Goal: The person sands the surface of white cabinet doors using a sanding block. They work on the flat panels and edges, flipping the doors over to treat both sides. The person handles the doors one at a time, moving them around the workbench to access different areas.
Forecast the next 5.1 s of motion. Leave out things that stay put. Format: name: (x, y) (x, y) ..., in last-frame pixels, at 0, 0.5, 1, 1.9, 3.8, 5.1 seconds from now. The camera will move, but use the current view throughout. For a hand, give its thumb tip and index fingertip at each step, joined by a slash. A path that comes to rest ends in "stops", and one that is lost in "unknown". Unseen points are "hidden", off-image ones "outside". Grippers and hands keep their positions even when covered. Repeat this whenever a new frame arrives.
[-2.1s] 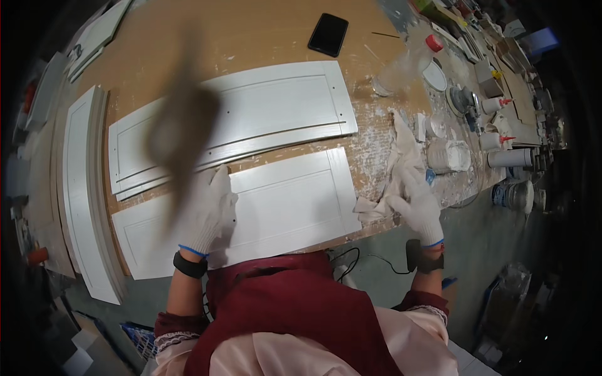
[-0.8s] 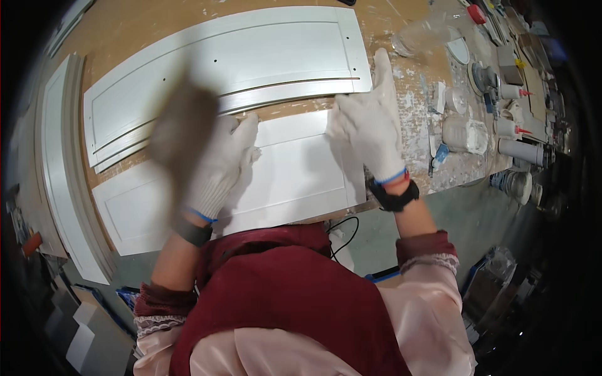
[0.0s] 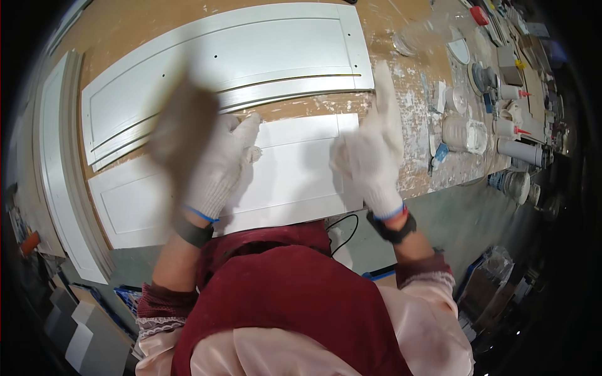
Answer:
white cabinet door: (227, 178) (223, 179) (221, 181) (221, 182) (220, 186) (199, 184)
beige wiping cloth: (375, 128) (372, 101) (361, 104) (392, 142) (408, 151) (359, 165)
left hand: (257, 152)/(252, 121) (259, 150)/(253, 120) (237, 156)/(228, 122) (233, 155)/(225, 122) (227, 196)/(215, 157) (219, 227)/(217, 202)
right hand: (353, 138)/(349, 145) (366, 101)/(361, 104) (320, 122)/(320, 112) (396, 151)/(393, 148) (425, 168)/(424, 159) (366, 155)/(375, 147)

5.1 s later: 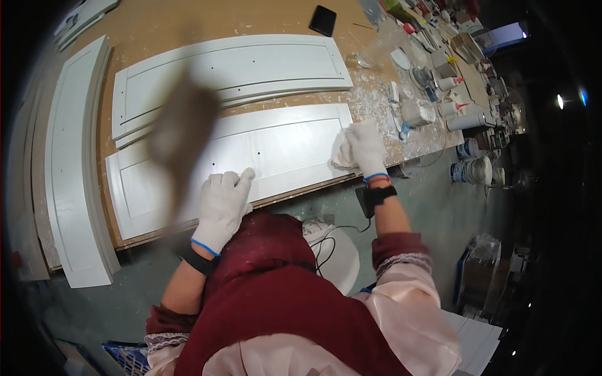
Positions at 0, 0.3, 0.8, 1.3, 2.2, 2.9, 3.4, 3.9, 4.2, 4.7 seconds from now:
white cabinet door: (230, 161) (230, 161) (249, 156) (247, 160) stops
beige wiping cloth: (345, 153) (390, 170) (361, 175) (352, 149) (353, 185) (356, 184) (383, 98) (366, 86) stops
left hand: (245, 205)/(248, 174) (246, 208)/(239, 178) (231, 200)/(243, 179) (227, 213)/(241, 187) (228, 214)/(241, 187) (230, 201)/(248, 179) (235, 202)/(241, 185) (238, 198)/(236, 189) (251, 188)/(230, 197) (236, 201)/(239, 188)
right hand: (352, 135)/(356, 130) (404, 167)/(403, 163) (360, 168)/(357, 163) (346, 144)/(349, 144) (353, 162)/(353, 162) (358, 159)/(356, 159) (401, 88)/(402, 86) (399, 113)/(399, 111) (389, 105)/(390, 105) (396, 146)/(400, 144)

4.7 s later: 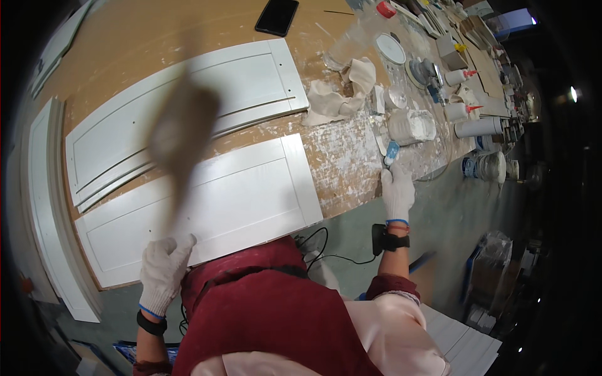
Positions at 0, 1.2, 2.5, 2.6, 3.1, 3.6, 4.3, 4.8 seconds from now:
thin metal blade: (381, 151) (379, 168) (297, 187) (296, 187) (304, 227) (305, 188) (315, 197) (312, 193)
right hand: (385, 171)/(391, 166) (382, 167)/(384, 170) (321, 188)/(313, 177) (321, 189)/(312, 179) (323, 229)/(312, 222) (321, 193)/(316, 181) (333, 202)/(322, 192) (332, 194)/(321, 185)

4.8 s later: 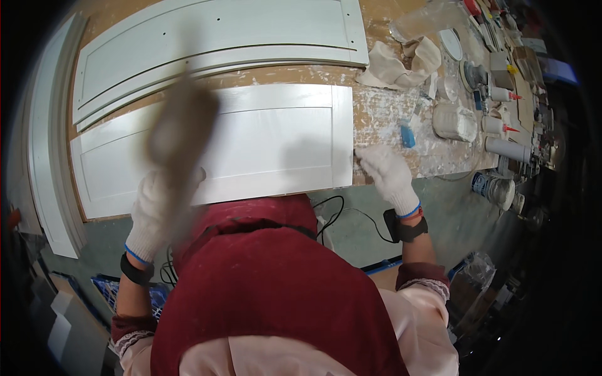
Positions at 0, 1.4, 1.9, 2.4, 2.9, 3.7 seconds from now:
white cabinet door: (204, 148) (204, 148) (213, 137) stops
thin metal blade: (356, 154) (342, 167) (339, 178) (370, 139) (171, 178) (130, 216)
left hand: (194, 187)/(200, 172) (195, 187)/(203, 172) (205, 189)/(205, 165) (200, 194)/(199, 158) (106, 233)/(101, 217) (111, 226)/(112, 222)
right hand: (364, 163)/(357, 150) (354, 184)/(343, 175) (348, 185)/(343, 173) (368, 144)/(375, 134) (190, 182)/(181, 172) (146, 217)/(139, 210)

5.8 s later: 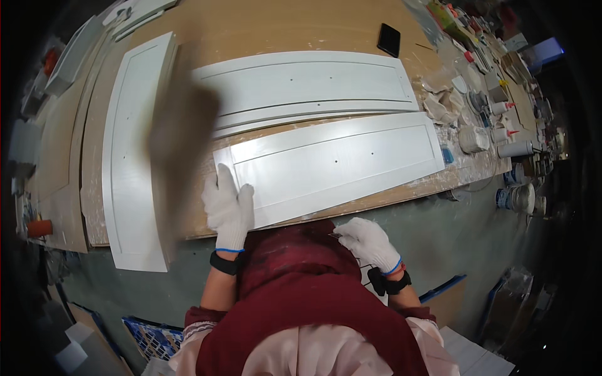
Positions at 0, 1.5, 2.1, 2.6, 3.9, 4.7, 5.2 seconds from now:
white cabinet door: (337, 162) (316, 177) (321, 175) stops
thin metal blade: (334, 234) (433, 159) (433, 159) (433, 159) (433, 159) hidden hidden
blue-handled scraper: (447, 154) (441, 172) (418, 189) (418, 186) (433, 197) (422, 123) (421, 121)
left hand: (244, 193)/(219, 169) (179, 195)/(161, 187) stops
right hand: (341, 239)/(337, 232) (441, 176)/(441, 162) (417, 190)/(417, 177) (417, 186)/(416, 174) (429, 194)/(430, 187) (418, 126)/(417, 119) (420, 122)/(416, 115)

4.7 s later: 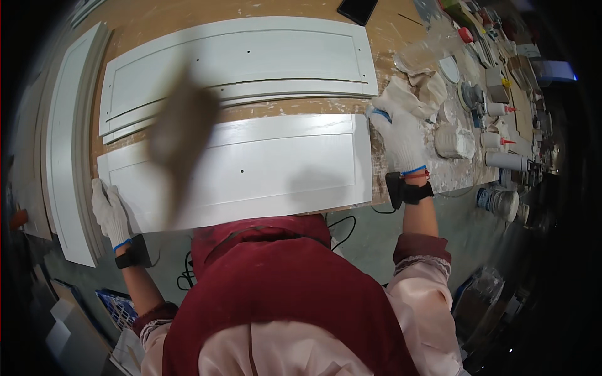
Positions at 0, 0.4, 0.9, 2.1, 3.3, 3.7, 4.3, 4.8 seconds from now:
white cabinet door: (242, 170) (241, 174) (241, 174) (220, 168) (167, 187) (158, 196) (159, 197) (172, 190)
blue-handled scraper: (380, 113) (380, 109) (366, 113) (381, 108) (155, 226) (152, 229) (165, 241) (179, 234)
left hand: (110, 187)/(95, 179) (109, 189)/(95, 182) (109, 190)/(95, 182) (121, 184)/(107, 175) (138, 197)/(142, 200) (137, 201)/(141, 199) (137, 201)/(140, 201) (142, 198)/(145, 201)
right hand: (373, 116)/(375, 106) (378, 110)/(375, 100) (362, 113)/(360, 103) (375, 111)/(375, 101) (151, 230)/(152, 213) (151, 231)/(143, 214) (161, 240)/(159, 224) (174, 236)/(176, 219)

